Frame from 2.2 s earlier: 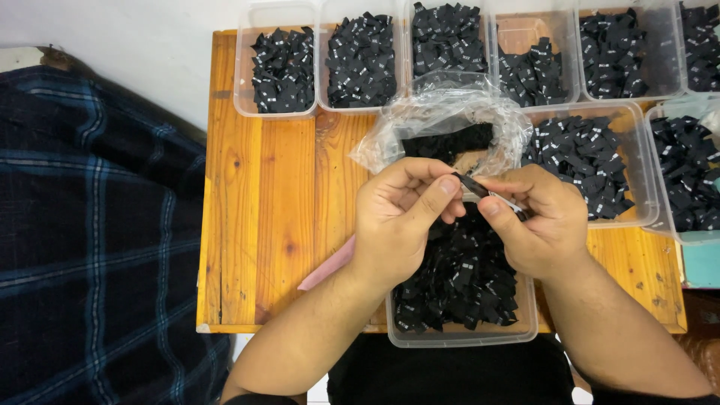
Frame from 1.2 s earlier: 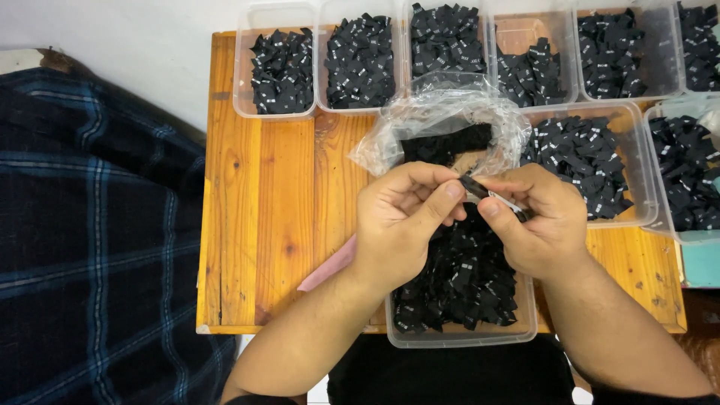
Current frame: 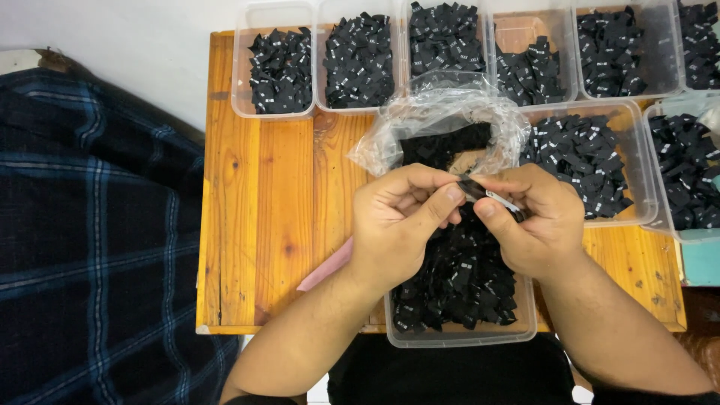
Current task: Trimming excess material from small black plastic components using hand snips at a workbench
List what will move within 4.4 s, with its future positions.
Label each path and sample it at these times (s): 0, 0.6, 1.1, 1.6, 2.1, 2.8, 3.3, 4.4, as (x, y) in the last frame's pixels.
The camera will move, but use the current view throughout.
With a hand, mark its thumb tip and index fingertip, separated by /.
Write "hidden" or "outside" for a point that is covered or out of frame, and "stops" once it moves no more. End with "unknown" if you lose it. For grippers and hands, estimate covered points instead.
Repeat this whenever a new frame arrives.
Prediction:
metal thread snips with black blades: (489, 196) (491, 200) (491, 200) (490, 199) (485, 188) (482, 174) (484, 186) (485, 187)
small black label piece: (461, 183) (463, 188) (463, 189) (459, 186) (451, 173) stops
left hand: (458, 192)/(458, 187) (461, 191)/(464, 187) (460, 194)/(463, 189) (459, 191)/(460, 185) (451, 178)/(452, 173) stops
right hand: (483, 204)/(484, 183) (484, 199)/(484, 184) (482, 200)/(485, 185) (480, 197)/(483, 184) (475, 186)/(478, 177) (484, 172)/(478, 165) (474, 187)/(475, 172) (474, 186)/(476, 172)

